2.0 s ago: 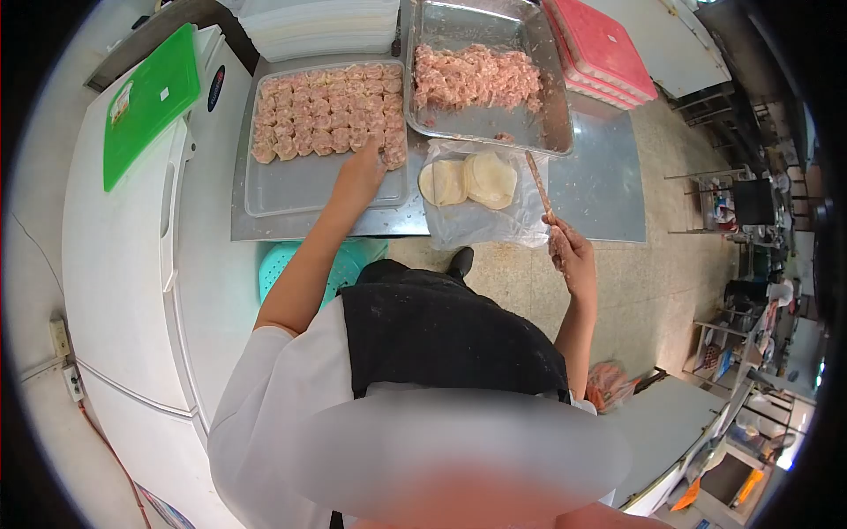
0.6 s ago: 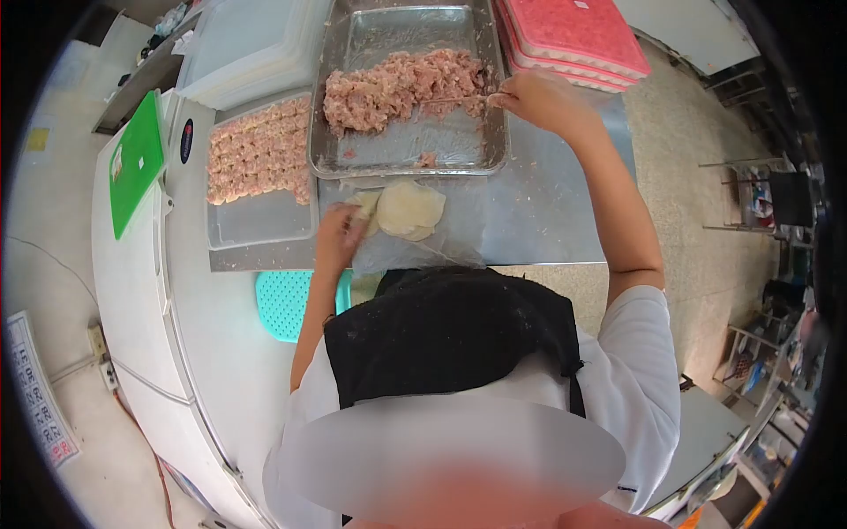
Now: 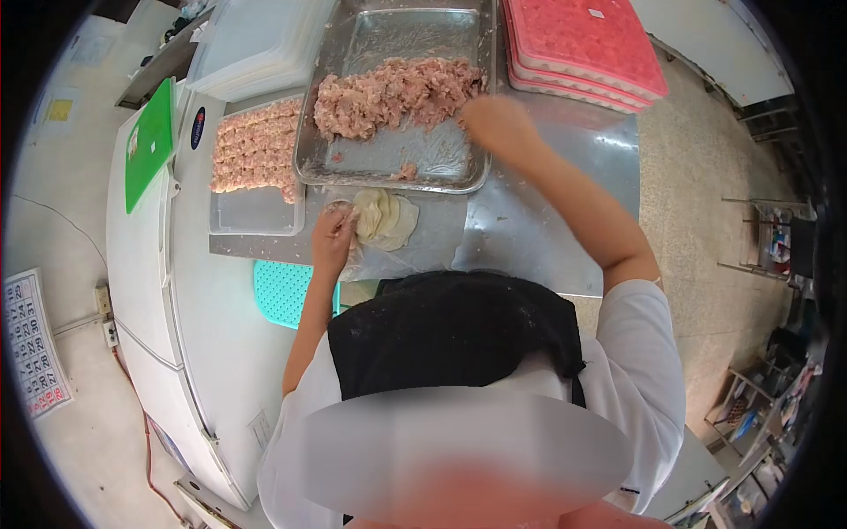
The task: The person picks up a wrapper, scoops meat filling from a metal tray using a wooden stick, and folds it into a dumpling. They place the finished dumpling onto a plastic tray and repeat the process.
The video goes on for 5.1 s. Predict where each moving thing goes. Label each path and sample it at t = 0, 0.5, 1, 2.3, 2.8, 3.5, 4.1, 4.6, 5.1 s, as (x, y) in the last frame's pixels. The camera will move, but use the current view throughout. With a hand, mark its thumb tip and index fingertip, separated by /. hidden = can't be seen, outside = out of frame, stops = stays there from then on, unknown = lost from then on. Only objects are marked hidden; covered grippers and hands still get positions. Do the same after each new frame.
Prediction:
wooden filling stick: (459, 114) (442, 124) (419, 176) (350, 145) (386, 162) (359, 173) (361, 144) (404, 115) (411, 133)
round dumpling wrapper: (367, 214) (328, 203) (280, 199) (243, 205) (293, 199) (263, 180) (323, 136) (338, 116) (366, 138)
left hand: (357, 219)/(353, 211) (309, 197)/(323, 186) (267, 195)/(279, 185) (234, 202)/(238, 191) (285, 191)/(294, 181) (249, 177)/(256, 165) (278, 127)/(323, 104) (290, 115)/(318, 93) (389, 156)/(388, 122)
right hand: (471, 123)/(476, 122) (465, 142)/(471, 144) (453, 184)/(463, 186) (363, 148)/(381, 145) (396, 162)/(410, 165) (371, 169)/(383, 172) (391, 159)/(402, 149) (449, 130)/(442, 117) (453, 139)/(445, 130)

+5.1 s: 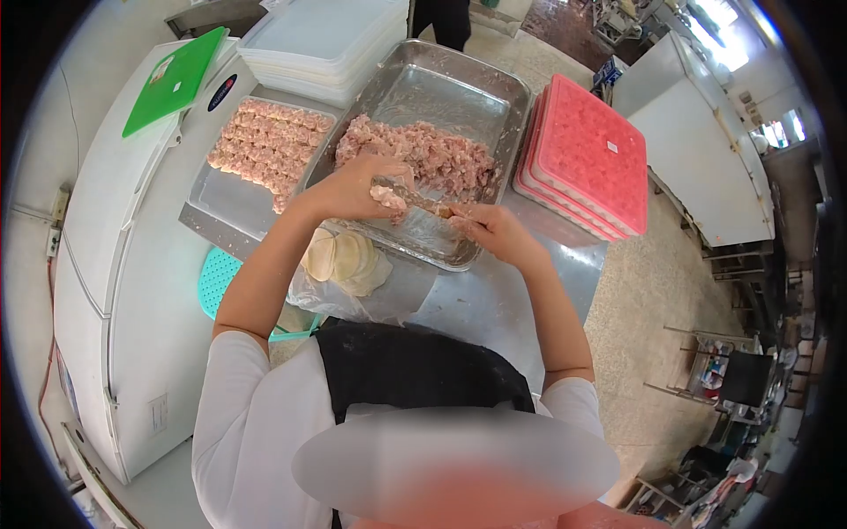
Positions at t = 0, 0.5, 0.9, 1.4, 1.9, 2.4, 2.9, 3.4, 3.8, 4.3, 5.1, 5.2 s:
wooden filling stick: (423, 202) (475, 188) (415, 196) (338, 206) (369, 258) (401, 237) (474, 192) (445, 222) (410, 251) (420, 249) (355, 197) (374, 185)
round dumpling wrapper: (388, 193) (383, 152) (366, 177) (312, 180) (255, 197) (273, 198) stops
round dumpling wrapper: hidden hidden hidden hidden hidden (313, 253) (318, 246) (326, 257) (315, 220) (287, 193) (312, 170) (334, 169)
left hand: (401, 218)/(412, 186) (397, 172)/(395, 140) (373, 203)/(379, 171) (309, 207)/(320, 168) (250, 217)/(251, 185) (270, 207)/(267, 177) (338, 267)/(341, 252) (319, 244)/(318, 242) (292, 210)/(308, 205) (264, 184)/(275, 183) (285, 160)/(300, 157) (304, 151)/(325, 149)
right hand: (457, 223)/(452, 211) (486, 197)/(486, 188) (456, 221)/(459, 205) (370, 245)/(374, 223) (368, 299)/(373, 288) (412, 277)/(420, 279) (480, 192)/(484, 196) (475, 224)/(478, 225) (448, 258)/(452, 261) (443, 256)/(456, 268) (362, 212)/(364, 226) (379, 202)/(377, 216)

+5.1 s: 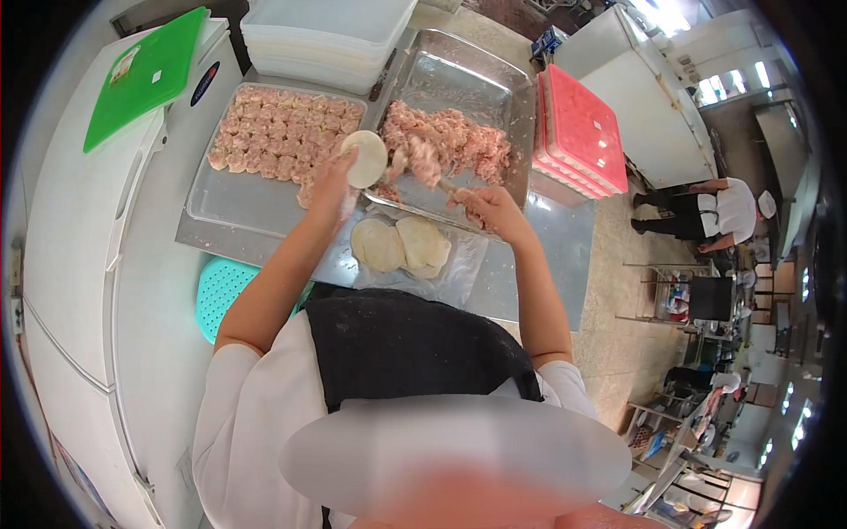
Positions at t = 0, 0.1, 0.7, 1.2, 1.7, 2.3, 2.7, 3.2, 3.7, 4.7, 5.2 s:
wooden filling stick: (443, 184) (462, 172) (505, 181) (432, 175) (431, 169) (468, 167) (488, 188) (494, 181) (485, 180) (459, 207) (373, 200)
round dumpling wrapper: (364, 159) (399, 157) (428, 155) (335, 164) (399, 152) (418, 144) (427, 154) (464, 185) (441, 167) (406, 191) (298, 184)
left hand: (354, 149)/(363, 145) (387, 139)/(402, 136) (403, 129)/(443, 130) (325, 154)/(339, 139) (369, 125)/(403, 127) (396, 114)/(421, 116) (409, 129)/(430, 125) (486, 207)/(474, 149) (467, 198)/(448, 172) (424, 232)/(430, 183) (309, 216)/(307, 184)
right hand: (459, 197)/(453, 210) (474, 187)/(465, 199) (523, 198)/(520, 184) (456, 186)/(463, 190) (454, 194)/(442, 194) (479, 181)/(477, 168) (513, 204)/(502, 190) (535, 203)/(520, 192) (514, 198)/(506, 179) (498, 245)/(492, 224) (408, 235)/(409, 208)

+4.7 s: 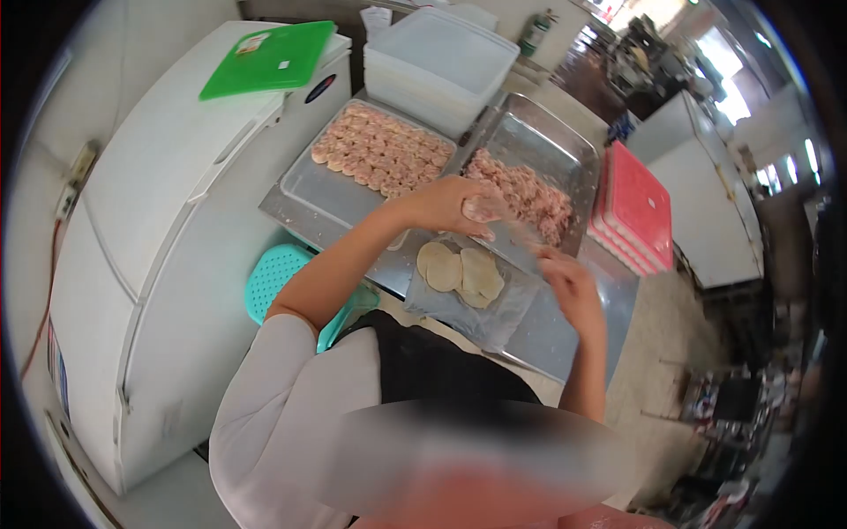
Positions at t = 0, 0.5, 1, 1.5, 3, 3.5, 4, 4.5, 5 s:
wooden filling stick: (520, 233) (457, 199) (490, 236) (531, 261) (536, 217) (506, 213) (540, 204) (529, 267) (484, 346)
round dumpling wrapper: (480, 208) (394, 181) (347, 185) (381, 198) (380, 200) (380, 200) (380, 200) hidden hidden
round dumpling wrapper: hidden hidden hidden (441, 263) (489, 210) (483, 181) (493, 169) (514, 268) (467, 372)
left hand: (489, 240)/(501, 204) (399, 206)/(403, 182) (345, 205)/(351, 179) (381, 210)/(386, 173) (484, 198)/(484, 194) (463, 141)/(490, 156) (501, 168)/(508, 155) (517, 286)/(520, 259) (484, 377)/(477, 352)
right hand: (546, 269)/(544, 253) (478, 229)/(483, 212) (490, 260)/(487, 253) (529, 302)/(519, 300) (548, 228)/(530, 232) (528, 243)/(528, 229) (556, 234)/(551, 222) (559, 276)/(551, 267) (525, 350)/(515, 337)

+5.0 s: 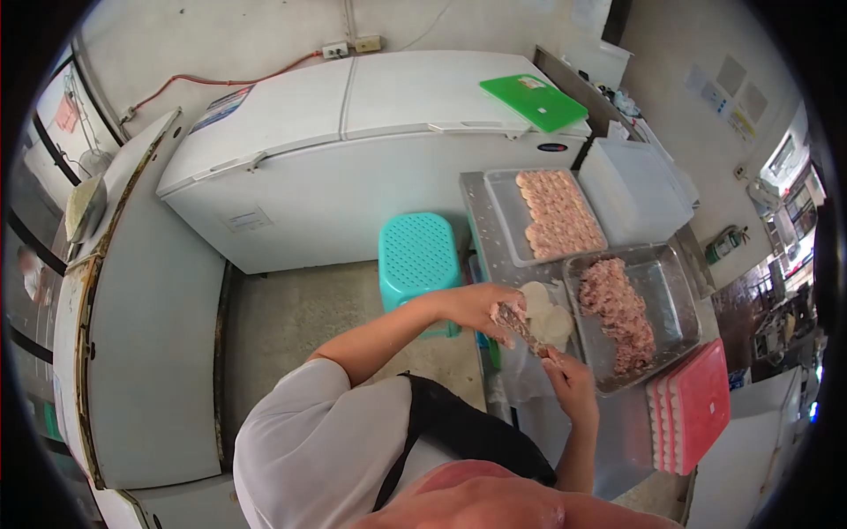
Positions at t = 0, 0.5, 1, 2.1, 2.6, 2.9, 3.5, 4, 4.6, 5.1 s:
wooden filling stick: (525, 332) (349, 309) (420, 311) (630, 350) (648, 360) (635, 351) (619, 287) (618, 325) (631, 357) (604, 346)
round dumpling wrapper: (507, 313) (313, 291) (393, 289) (627, 329) (628, 313) (617, 319) (586, 227) (529, 213) (535, 224) (535, 224)
left hand: (509, 340)/(521, 317) (317, 314)/(337, 283) (394, 311)/(409, 290) (620, 345)/(634, 335) (628, 330)/(636, 313) (613, 339)/(621, 327) (584, 247)/(598, 234) (526, 220)/(539, 202) (530, 231)/(550, 218) (559, 333)/(570, 328)
right hand: (548, 363)/(549, 351) (374, 338)/(382, 322) (444, 346)/(453, 329) (630, 384)/(626, 376) (647, 386)/(647, 379) (640, 379)/(642, 369) (623, 312)/(624, 306) (612, 329)/(610, 326) (633, 362)/(633, 374) (609, 366)/(608, 369)

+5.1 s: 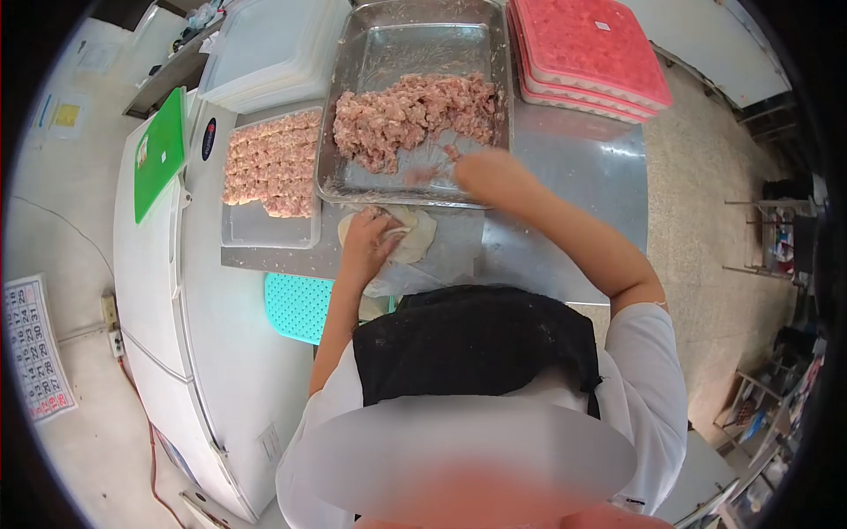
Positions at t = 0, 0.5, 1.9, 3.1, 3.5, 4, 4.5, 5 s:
wooden filling stick: (439, 172) (401, 191) (373, 174) (448, 166) (446, 150) (448, 172) (424, 173) (321, 209)
round dumpling wrapper: (372, 230) (364, 224) (319, 192) (384, 145) (388, 143) (399, 156) (352, 177) (329, 162)
left hand: (399, 236)/(398, 218) (345, 207)/(352, 200) (284, 192)/(294, 179) (396, 160)/(390, 104) (425, 148)/(415, 139) (433, 190)/(424, 143) (360, 209)/(355, 172) (318, 192)/(317, 178)
right hand: (470, 174)/(474, 174) (426, 196)/(438, 192) (395, 178)/(410, 188) (477, 187)/(469, 172) (503, 170)/(485, 154) (493, 185)/(480, 177) (469, 193)/(461, 180) (349, 236)/(353, 217)

